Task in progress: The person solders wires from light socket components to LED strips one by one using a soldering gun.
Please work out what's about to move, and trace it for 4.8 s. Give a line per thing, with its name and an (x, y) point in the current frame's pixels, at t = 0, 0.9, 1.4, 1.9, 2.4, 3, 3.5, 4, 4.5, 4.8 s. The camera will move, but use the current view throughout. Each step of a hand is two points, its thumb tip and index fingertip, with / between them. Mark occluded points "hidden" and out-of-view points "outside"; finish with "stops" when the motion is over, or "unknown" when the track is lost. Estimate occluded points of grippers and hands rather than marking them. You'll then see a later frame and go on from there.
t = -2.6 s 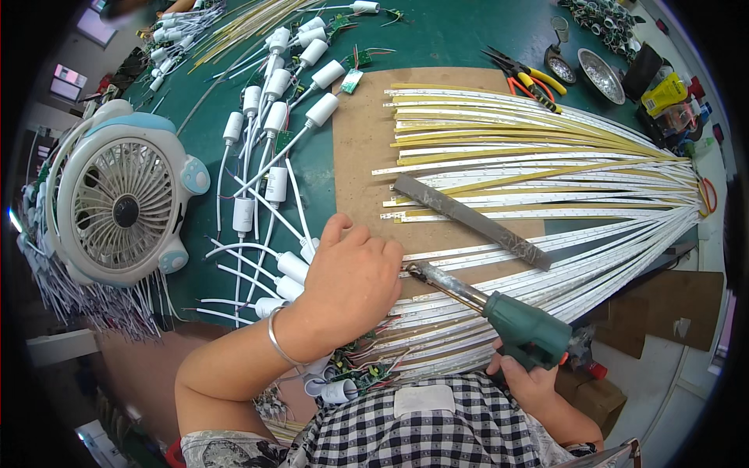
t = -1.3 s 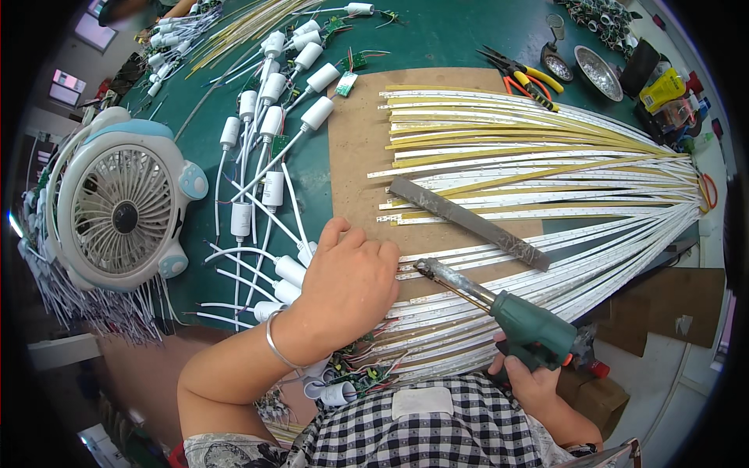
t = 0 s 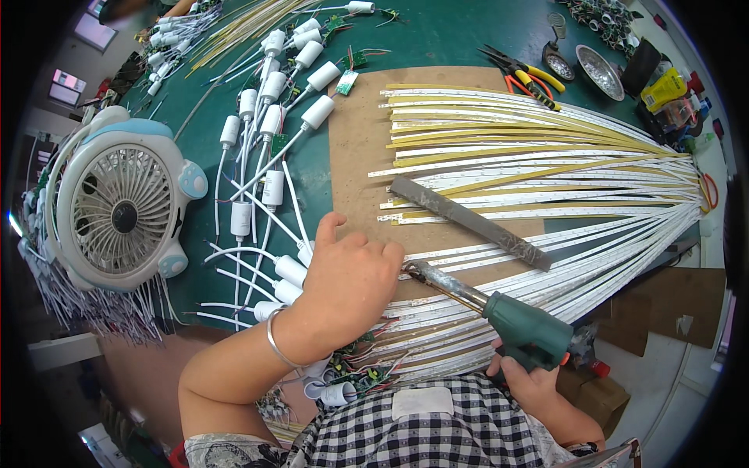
green soldering gun: (521, 323) (693, 146) (677, 222) (541, 322) (531, 323) (523, 322) (546, 316) (566, 303) stops
left hand: (388, 268)/(384, 266) (383, 266)/(379, 265) (390, 269)/(384, 265) (390, 271)/(389, 266) (390, 270)/(391, 267) (389, 273)/(392, 269) (389, 274)/(391, 266) (398, 252)/(391, 242) (363, 66)/(349, 64) (374, 76)/(373, 81)
right hand: (500, 365)/(504, 331) (673, 153)/(675, 140) (654, 252)/(653, 216) (519, 365)/(523, 321) (509, 368)/(515, 325) (503, 361)/(504, 334) (519, 359)/(524, 321) (544, 345)/(548, 307) (547, 340)/(550, 307) (548, 338)/(549, 304)

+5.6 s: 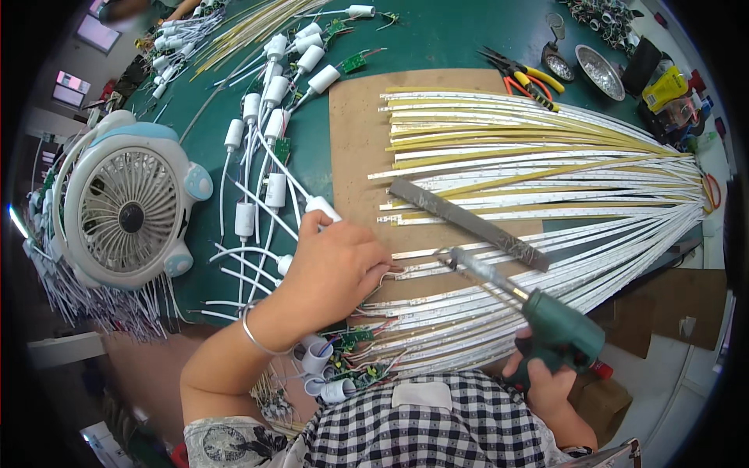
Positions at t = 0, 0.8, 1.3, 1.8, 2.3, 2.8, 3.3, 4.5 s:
green soldering gun: (556, 323) (533, 318) (520, 320) (515, 316) (523, 315) (513, 317) (531, 319) (526, 318)
right hand: (530, 363)/(538, 318) (507, 364)/(513, 318) (498, 363)/(500, 324) (495, 361)/(495, 326) (493, 361)/(497, 325) (492, 360)/(494, 326) (506, 362)/(512, 320) (503, 361)/(508, 319)

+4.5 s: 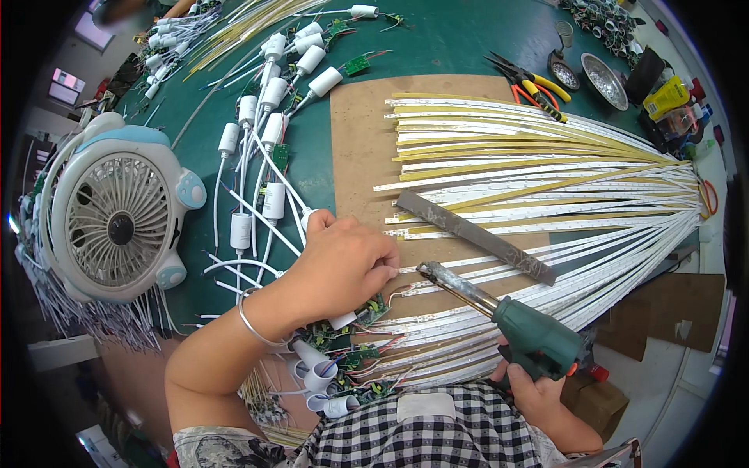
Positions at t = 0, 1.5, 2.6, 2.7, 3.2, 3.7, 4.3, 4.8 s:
green soldering gun: (530, 331) (549, 322) (602, 311) (599, 310) (584, 317) (556, 336) (535, 347) (571, 323)
white socket with wired circuit board: (325, 82) (325, 82) (324, 84) (324, 84) (333, 213) (367, 237) (361, 231) (358, 227)
left hand: (386, 270)/(383, 273) (390, 274)/(384, 268) (371, 52)/(368, 48) (356, 37)/(359, 37) (365, 287)/(372, 282) (380, 320)/(391, 314) (383, 303)/(390, 298) (385, 293)/(391, 290)
right hand: (507, 373)/(512, 332) (519, 365)/(523, 327) (574, 348)/(580, 308) (574, 346)/(581, 308) (558, 356)/(564, 315) (532, 372)/(538, 332) (510, 388)/(517, 342) (532, 367)/(532, 322)

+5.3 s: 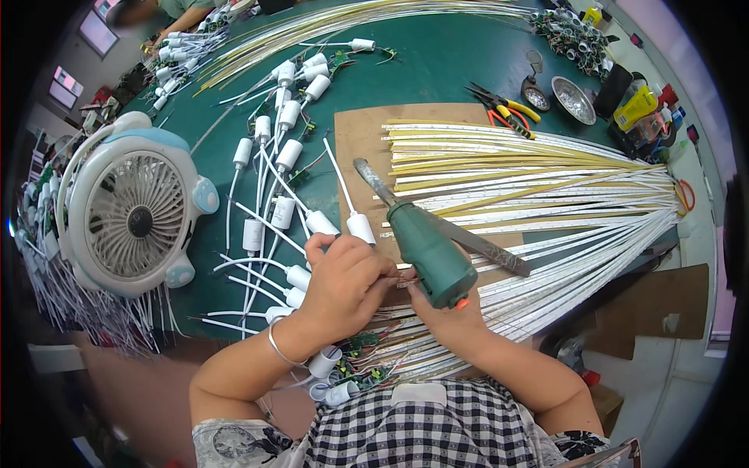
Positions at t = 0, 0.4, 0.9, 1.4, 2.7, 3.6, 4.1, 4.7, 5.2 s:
green soldering gun: (428, 249) (424, 246) (543, 221) (550, 332) (502, 345) (502, 342) (503, 341) (515, 339) (513, 338)
left hand: (385, 280)/(388, 275) (384, 284)/(389, 276) (378, 294)/(384, 290) (378, 301)/(382, 297) unknown
right hand: (404, 300)/(424, 245) (400, 295)/(415, 247) (493, 256)/(498, 237) (509, 362)/(511, 328) (484, 383)/(481, 366) (483, 381)/(482, 364) (486, 377)/(483, 360) (495, 375)/(490, 359) (497, 374)/(493, 341)

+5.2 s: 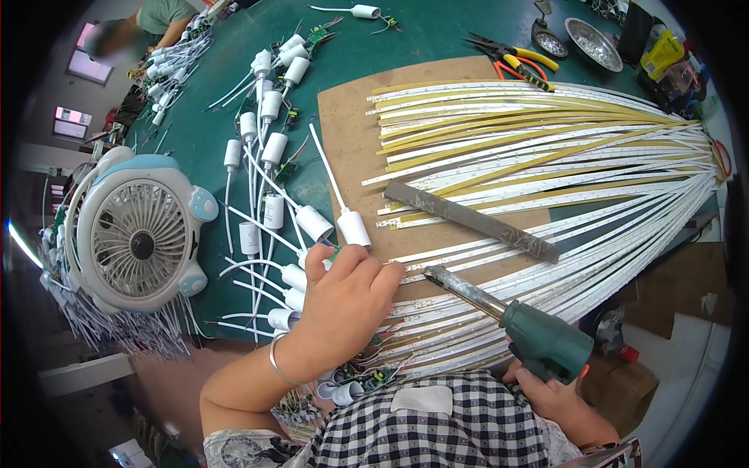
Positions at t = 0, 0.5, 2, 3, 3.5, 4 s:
green soldering gun: (538, 335) (539, 335) (538, 332) (524, 336) (523, 336) (559, 309)
white socket with wired circuit board: (353, 230) (352, 228) (355, 223) (356, 222) (358, 222) (373, 215)
right hand: (517, 376)/(517, 336) (515, 375)/(512, 361) (519, 372)/(519, 334) (504, 375)/(504, 350) (505, 375)/(504, 351) (528, 355)/(536, 313)

